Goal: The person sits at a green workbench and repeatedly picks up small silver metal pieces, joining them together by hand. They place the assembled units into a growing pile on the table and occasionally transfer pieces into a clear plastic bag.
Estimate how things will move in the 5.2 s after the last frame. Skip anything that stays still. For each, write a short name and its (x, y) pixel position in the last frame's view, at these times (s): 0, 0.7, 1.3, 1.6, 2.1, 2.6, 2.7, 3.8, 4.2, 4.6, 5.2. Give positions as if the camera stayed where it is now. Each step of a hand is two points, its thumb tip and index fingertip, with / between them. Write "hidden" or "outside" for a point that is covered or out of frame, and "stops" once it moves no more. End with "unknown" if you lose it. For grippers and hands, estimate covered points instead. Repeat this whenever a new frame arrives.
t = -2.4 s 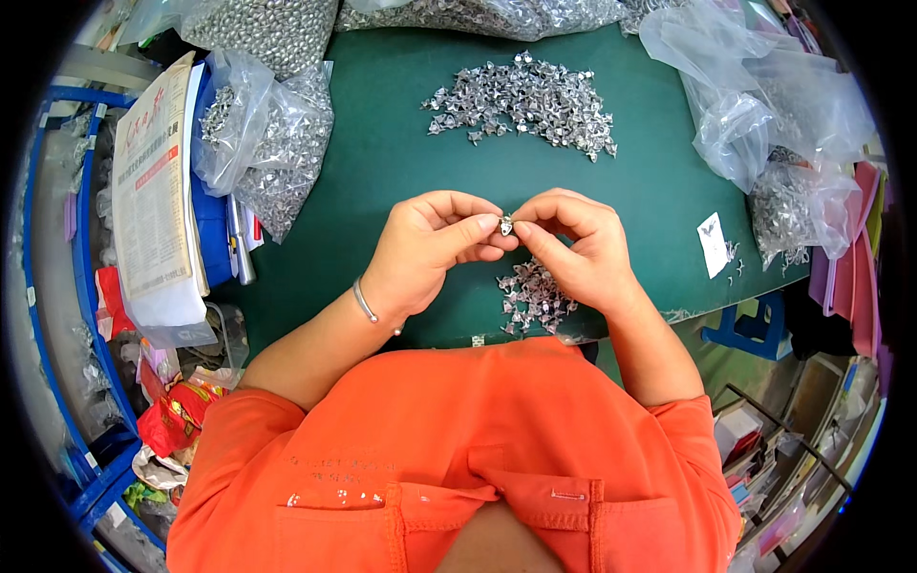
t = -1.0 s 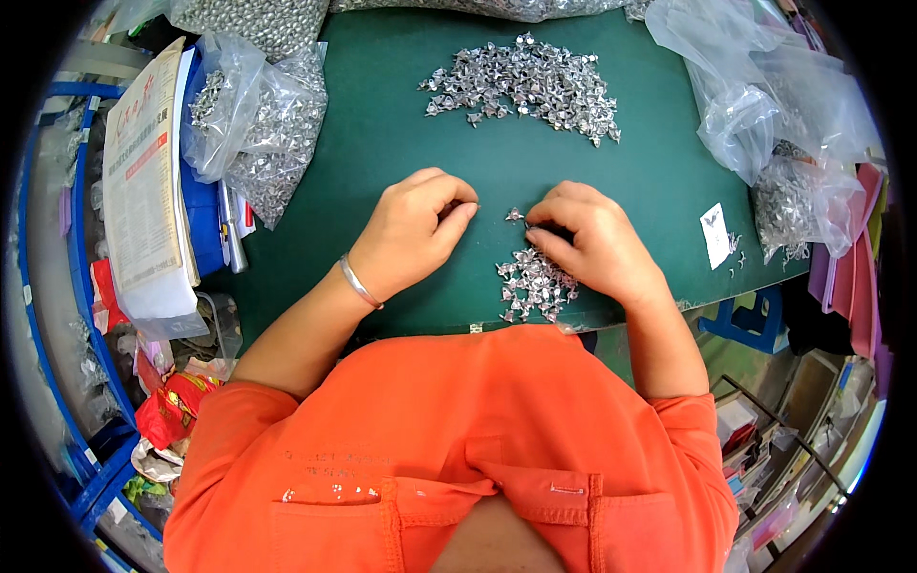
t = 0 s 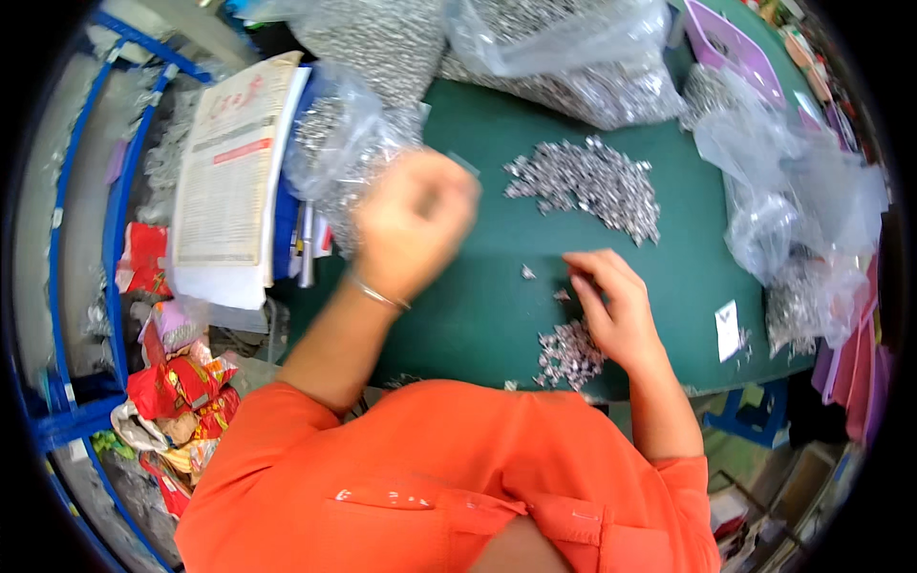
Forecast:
handful of small silver metal pieces: (569, 355) (569, 355) (569, 355) (569, 355) (569, 355) (569, 355) (569, 355) (550, 323) (493, 342) (461, 301) (493, 344)
small silver metal piece: (527, 271) (527, 271) (550, 285) hidden hidden hidden hidden hidden hidden hidden hidden
left hand: (459, 183)/(453, 181) (529, 281)/(536, 265) (540, 269)/(546, 277) (494, 218)/(501, 187) (493, 233)/(503, 216) (512, 270)/(514, 234) (524, 360)/(538, 302) (528, 270)/(556, 286) (523, 268)/(541, 279) (472, 250)/(476, 269) (495, 274)/(508, 287)
right hand: (578, 279)/(568, 263) (599, 275)/(597, 265) (563, 296)/(569, 282) (583, 289)/(572, 275) (581, 247)/(563, 225) (619, 295)/(618, 271) (572, 387)/(605, 299) (531, 300)/(532, 294) (496, 324)/(502, 326) (589, 335)/(617, 297) (496, 297)/(499, 293)

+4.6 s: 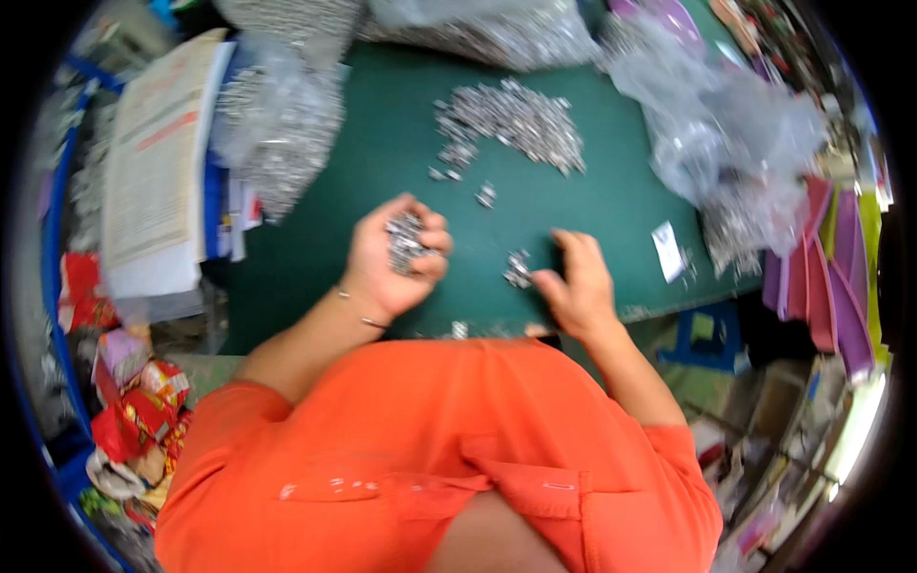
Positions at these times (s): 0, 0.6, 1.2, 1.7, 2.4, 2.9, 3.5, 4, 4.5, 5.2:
handful of small silver metal pieces: (405, 241) (439, 277) outside hidden hidden hidden hidden hidden hidden hidden
left hand: (409, 199)/(415, 215) (433, 220)/(447, 231) outside outside (444, 125)/(454, 88) (462, 49)/(470, 31) (473, 43)/(476, 20) (476, 4)/outside outside (432, 201)/(448, 180)
right hand: (532, 273)/(555, 234) (438, 236)/(441, 233) (521, 231)/(519, 235) (522, 233)/(520, 237) (472, 203)/(467, 186) (517, 85)/(507, 61) outside outside (522, 136)/(511, 115) (520, 246)/(512, 232)

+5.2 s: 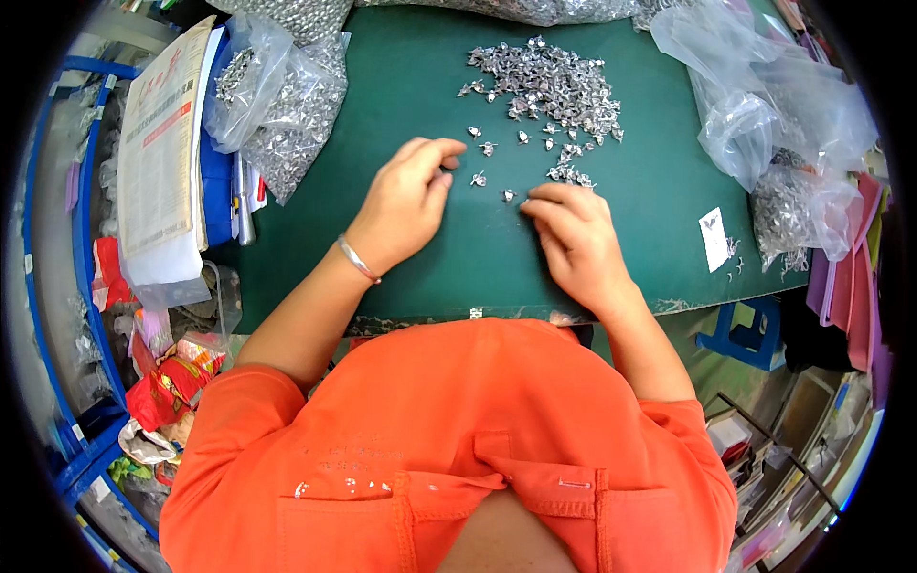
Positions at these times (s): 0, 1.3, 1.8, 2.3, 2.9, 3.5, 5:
small silver metal piece: (509, 195) (509, 195) (509, 195) (509, 195) (519, 239) (497, 264) (497, 264)
small silver metal piece: hidden (535, 203) (538, 216) (556, 228) (554, 237) hidden hidden
left hand: (441, 172)/(458, 148) (480, 142)/(482, 135) (501, 198)/(513, 186) (497, 205)/(521, 196) (518, 245)/(521, 233) (473, 209)/(478, 197) (432, 180)/(439, 169)
right hand: (545, 220)/(533, 205) (568, 196)/(563, 183) (546, 224)/(548, 215) (565, 230)/(566, 219) (577, 247)/(578, 235) (552, 246)/(554, 236) (547, 263)/(546, 254)

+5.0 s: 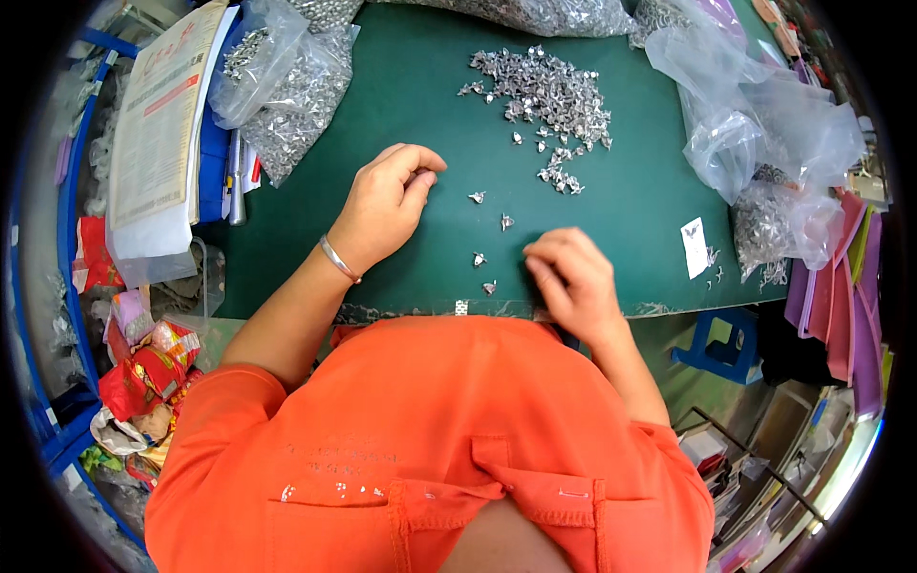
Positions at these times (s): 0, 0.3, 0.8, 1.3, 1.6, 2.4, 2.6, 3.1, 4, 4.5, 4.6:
small silver metal piece: (477, 196) (477, 196) (474, 197) (479, 227) (482, 244) hidden hidden hidden hidden hidden hidden
left hand: (426, 173)/(434, 164) (457, 179)/(471, 170) (469, 205)/(470, 197) (476, 268)/(484, 250) (478, 252)/(485, 239) (524, 173)/(527, 164) (498, 199)/(502, 196) (491, 181)/(500, 177) (484, 195)/(496, 186) (483, 212)/(489, 208) (484, 214)/(490, 208)
right hand: (533, 260)/(533, 251) (510, 225)/(507, 214) (487, 301)/(488, 282) (523, 249)/(524, 234) (530, 234)/(528, 212) (568, 227)/(566, 217) (551, 211)/(551, 200) (543, 195)/(543, 181) (545, 247)/(552, 235) (548, 246)/(549, 235) (542, 245)/(543, 234)

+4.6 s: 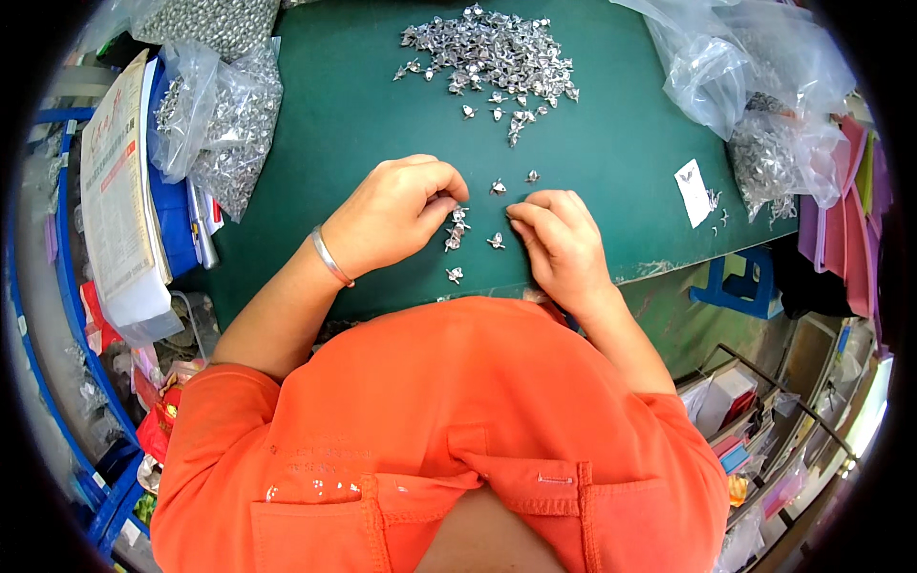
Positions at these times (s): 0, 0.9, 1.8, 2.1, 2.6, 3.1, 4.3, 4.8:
small silver metal piece: (468, 110) (468, 110) (468, 110) (468, 110) (468, 110) (477, 136) (373, 178) (389, 178)
left hand: (450, 201)/(456, 192) (461, 237)/(459, 224) (473, 205)/(472, 202) (450, 180)/(458, 172) (447, 123)/(467, 112) (462, 150)/(478, 132) (393, 146)/(410, 152) (406, 149)/(420, 155)
right hand: (521, 220)/(520, 209) (496, 206)/(494, 194) (515, 183)/(517, 165) (538, 163)/(534, 149) (528, 181)/(522, 166) (533, 183)/(529, 167) (533, 164)/(532, 151) (507, 175)/(497, 156)

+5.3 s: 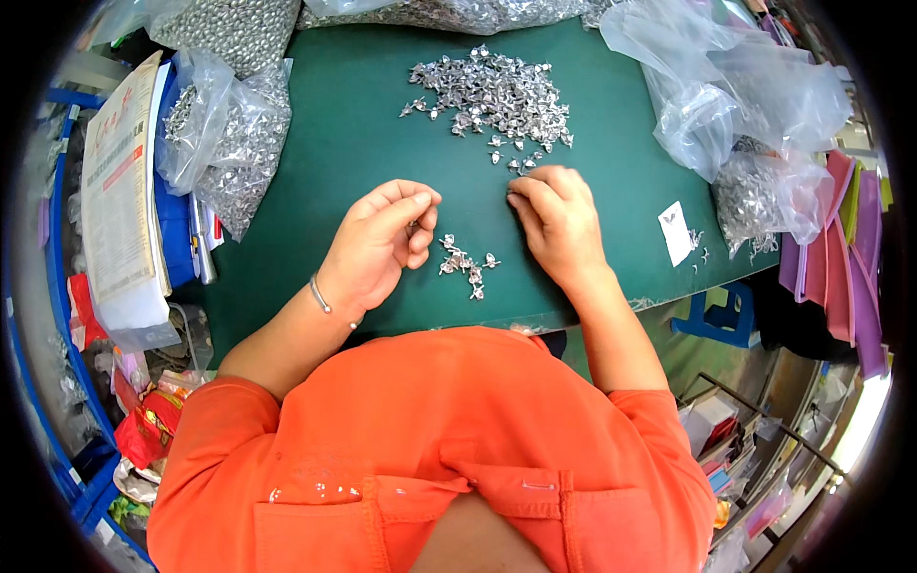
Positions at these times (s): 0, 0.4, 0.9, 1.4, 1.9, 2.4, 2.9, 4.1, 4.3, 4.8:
left hand: (421, 193)/(431, 200) (415, 197)/(426, 202) (425, 200)/(436, 205) (426, 207)/(440, 209) (433, 209)/(446, 209) (433, 203)/(447, 203) (428, 201)/(442, 199) (427, 205)/(441, 203) (426, 208)/(439, 203) (415, 197)/(444, 199)
right hand: (519, 199)/(516, 188) (554, 195)/(549, 184) (527, 190)/(526, 178) (521, 204)/(523, 192) (514, 200)/(511, 191) (508, 216)/(511, 205) (494, 249)/(492, 240) (515, 183)/(491, 163) (529, 165)/(520, 153) (534, 151)/(529, 145)

